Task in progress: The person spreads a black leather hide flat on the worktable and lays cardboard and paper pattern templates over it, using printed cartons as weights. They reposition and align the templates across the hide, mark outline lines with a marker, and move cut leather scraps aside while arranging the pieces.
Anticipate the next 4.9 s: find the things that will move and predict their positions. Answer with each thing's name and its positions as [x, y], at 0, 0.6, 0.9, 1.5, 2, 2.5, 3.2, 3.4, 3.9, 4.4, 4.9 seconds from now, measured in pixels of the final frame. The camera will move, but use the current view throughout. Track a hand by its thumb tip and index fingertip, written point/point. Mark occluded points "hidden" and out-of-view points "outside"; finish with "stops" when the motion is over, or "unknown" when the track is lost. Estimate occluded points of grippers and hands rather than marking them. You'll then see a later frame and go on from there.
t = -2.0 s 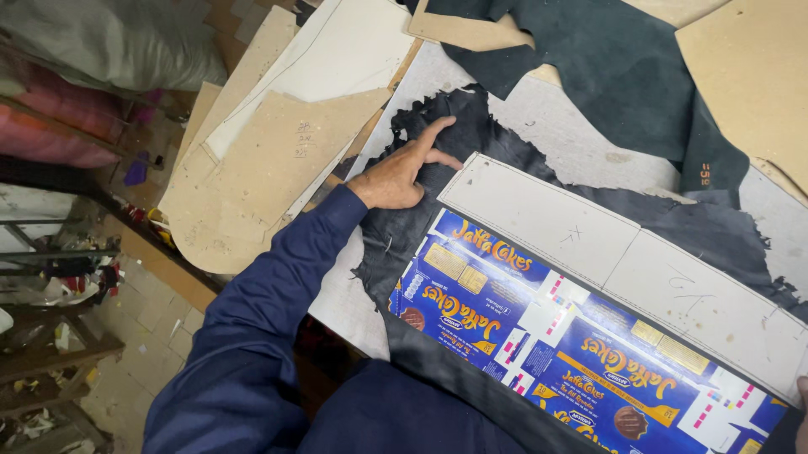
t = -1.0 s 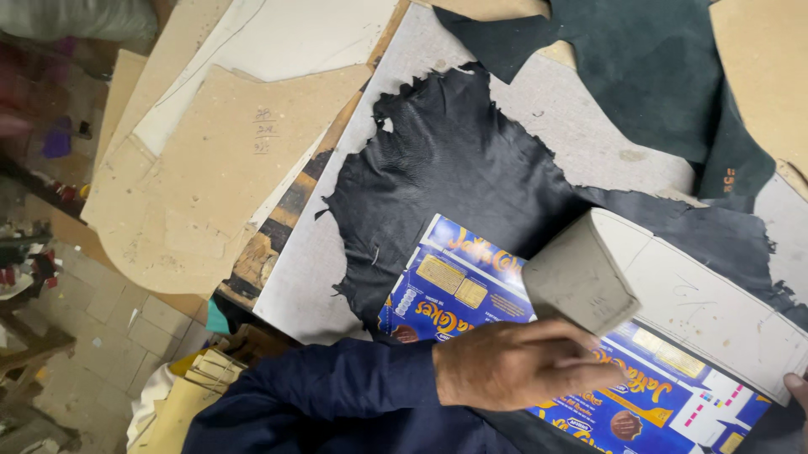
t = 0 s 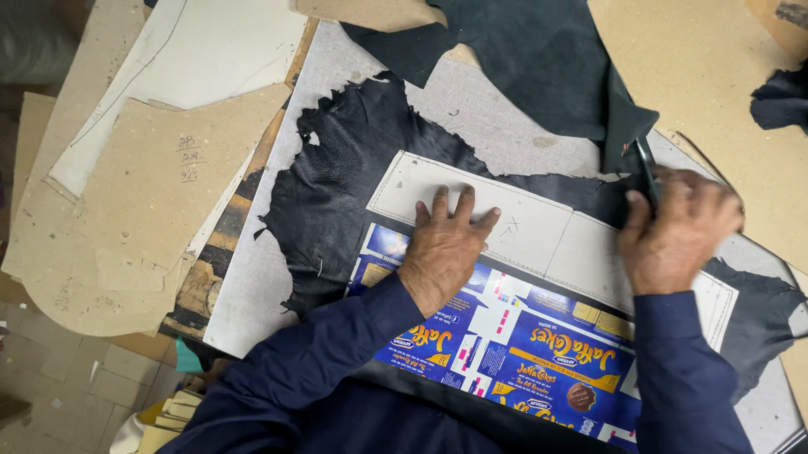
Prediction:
long white pattern template: [558, 242] [545, 245] [534, 237] [547, 245] [547, 244] [543, 241] [554, 243] [554, 240] [552, 240] [550, 234] [541, 240]
teal utility knife: [645, 170] [645, 170] [645, 170] [645, 170] [645, 170] [645, 170] [645, 170] [645, 170] [645, 170] [789, 201] [732, 354]
left hand: [471, 243]/[493, 209] [471, 244]/[492, 213] [442, 237]/[449, 202] [381, 226]/[393, 187] [378, 220]/[392, 182] [369, 216]/[379, 181] [467, 252]/[454, 202] [470, 247]/[461, 197] [469, 244]/[457, 194] [470, 248]/[458, 199] [469, 252]/[452, 209]
right hand: [627, 202]/[642, 191] [501, 172]/[508, 170] [564, 206]/[564, 195] [701, 339]/[717, 322] [681, 343]/[719, 322] [678, 341]/[717, 322] [700, 335]/[718, 326] [700, 334]/[714, 326] [653, 221]/[674, 204] [771, 230]/[775, 212] [699, 343]/[726, 324]

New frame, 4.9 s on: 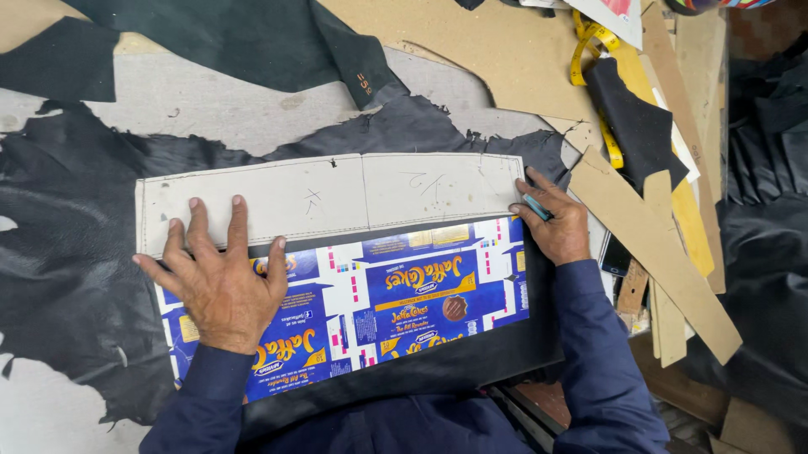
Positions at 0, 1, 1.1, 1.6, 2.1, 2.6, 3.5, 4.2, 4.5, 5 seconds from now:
long white pattern template: [347, 194] [313, 199] [310, 199] [320, 188] [336, 189] [349, 194] [363, 191] [375, 186] stops
teal utility knife: [535, 207] [130, 232] [132, 232] [148, 53] [466, 188] [526, 225] [525, 223] [528, 220] stops
left hand: [281, 243]/[239, 210] [278, 233]/[231, 193] [278, 232]/[233, 193] [278, 235]/[236, 193] [274, 236]/[225, 196] [283, 242]/[221, 203] [283, 239]/[223, 198] [285, 238]/[227, 195] [287, 238]/[231, 195] [288, 238]/[234, 195]
right hand: [514, 211]/[522, 185] [169, 207]/[126, 226] [169, 209]/[128, 229] [179, 82]/[134, 94] [440, 180]/[440, 167] [511, 218]/[516, 195] [512, 213]/[516, 193] [522, 215]/[524, 197] [518, 206]/[525, 192] [520, 206]/[526, 191]

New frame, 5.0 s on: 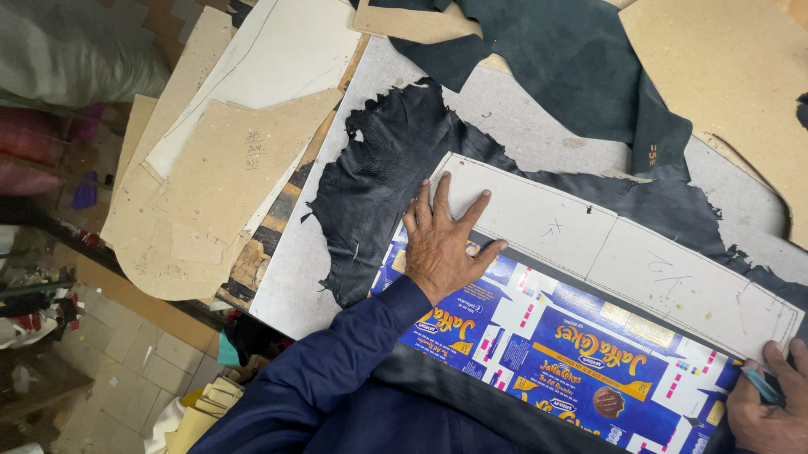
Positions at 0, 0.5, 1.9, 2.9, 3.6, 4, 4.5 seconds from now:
long white pattern template: [603, 250] [602, 249] [588, 249] [625, 264] [597, 247] stops
teal utility knife: [761, 385] [766, 320] [675, 242] [800, 398] [576, 346] [423, 212] [469, 233]
left hand: [503, 247]/[486, 194] [507, 245]/[484, 194] [505, 252]/[472, 192] [454, 204]/[466, 180] [437, 190]/[472, 163] [436, 188]/[476, 163] [432, 190]/[471, 168]
right hand: [752, 362]/[773, 352] [729, 327]/[734, 315] [688, 257]/[677, 242] [781, 384]/outside [547, 344]/[574, 303] [434, 235]/[415, 205] [452, 244]/[441, 215]

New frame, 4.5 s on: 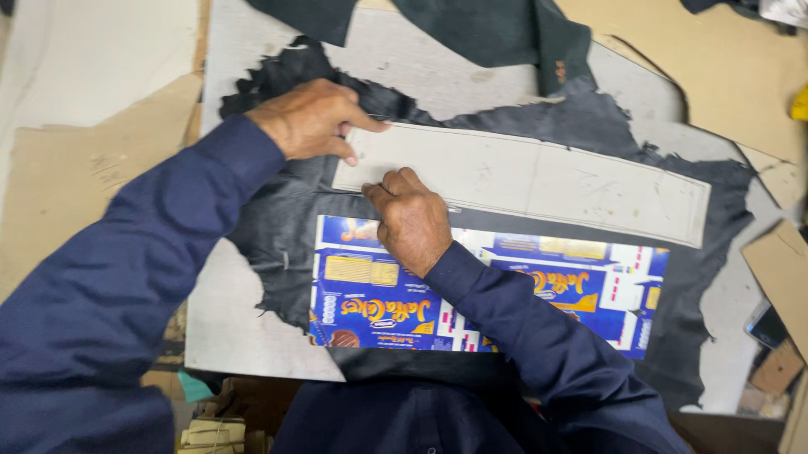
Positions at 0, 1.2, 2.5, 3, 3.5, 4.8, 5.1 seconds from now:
long white pattern template: [528, 179] [495, 176] [550, 184] [501, 173] [538, 177] [597, 109] [665, 63]
teal utility knife: [404, 199] [777, 263] [717, 276] [782, 300] [680, 254] [781, 224] [714, 215]
left hand: [350, 164]/[384, 127] [498, 189]/[509, 166] [698, 220]/[714, 198] [473, 204]/[493, 142] [380, 195]/[360, 168] [358, 163]/[322, 124] [364, 143]/[345, 127]
right hand: [390, 216]/[369, 189] [767, 275]/[780, 256] [714, 293]/[717, 270] [752, 289]/[767, 271] [668, 251]/[678, 234] [785, 186]/[778, 179] [693, 208]/[725, 208]

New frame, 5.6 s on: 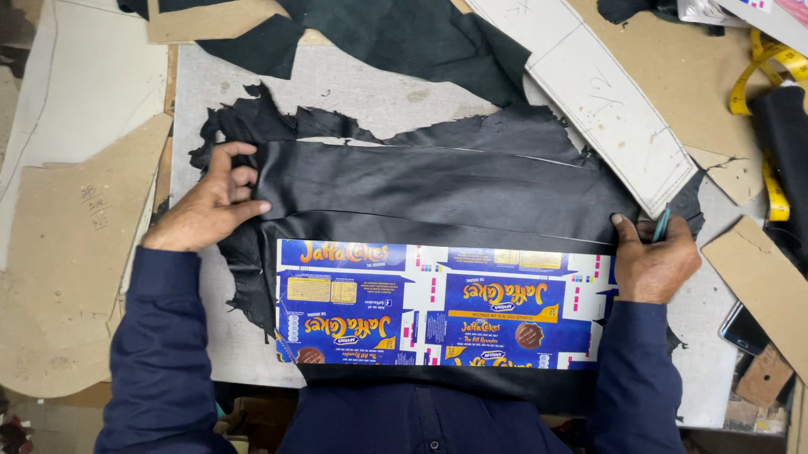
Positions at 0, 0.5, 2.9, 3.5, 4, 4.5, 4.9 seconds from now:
long white pattern template: [581, 73] [581, 73] [564, 44] [553, 39] [550, 37] [564, 20] [394, 66]
teal utility knife: [662, 226] [686, 238] [650, 173] [632, 167] [626, 169] [692, 139] [492, 275]
cut black leather panel: [436, 189] [443, 188] hidden outside stops
dark green leather scrap: hidden hidden [282, 28] [318, 14] [348, 57] [334, 77] [334, 77]
left hand: [266, 201]/[254, 152] [274, 189]/[251, 158] outside [312, 11]/outside [323, 60]/outside [384, 142]/[375, 101] [385, 194]/[347, 123]
right hand: [618, 224]/[643, 235] [653, 224]/[661, 226] [596, 187]/[644, 151] [595, 178]/[647, 142] [589, 176]/[641, 148] [636, 153]/[681, 132] [463, 275]/[495, 231]

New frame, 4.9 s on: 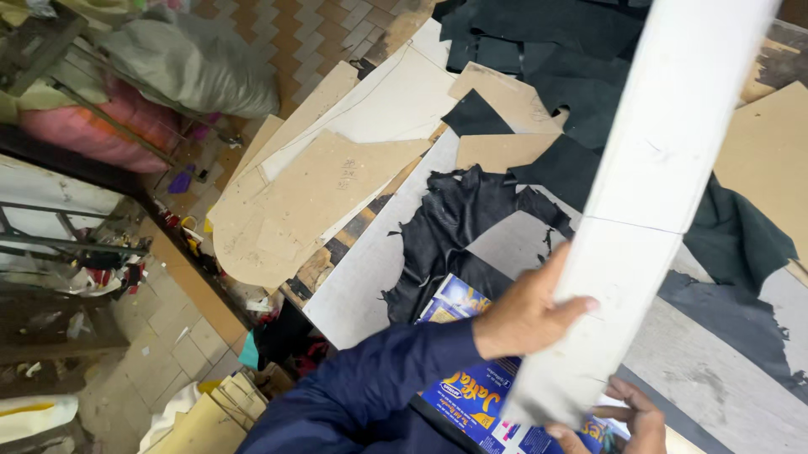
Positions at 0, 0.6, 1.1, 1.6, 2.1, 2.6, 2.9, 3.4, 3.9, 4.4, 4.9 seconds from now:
long white pattern template: [640, 208] [382, 148] [352, 201] [352, 201] [352, 201] [352, 201] [352, 201] [352, 201] [352, 201] [352, 201] hidden
flattened blue Jaffa Cakes carton: [492, 391] [492, 391] [492, 391] [492, 391] outside outside outside outside [624, 430] [599, 433] [578, 419]
black leather hide: [473, 259] [473, 259] [608, 383] [614, 381] [622, 377] [622, 377] [552, 403] [489, 328] [467, 299] [622, 356] [622, 356]
teal utility knife: [609, 439] outside outside outside outside hidden hidden hidden hidden hidden outside
left hand: [589, 309]/[585, 234] [349, 214]/[347, 175] [437, 239]/[426, 229] [428, 219]/[409, 221] [447, 339]/[433, 301] [480, 406]/[492, 376] [494, 382]/[517, 321] [445, 284]/[470, 255] [425, 332]/[452, 273] [409, 364]/[456, 315] [408, 338]/[465, 272]
right hand: [576, 417]/[634, 398] outside outside outside outside outside outside outside outside outside outside

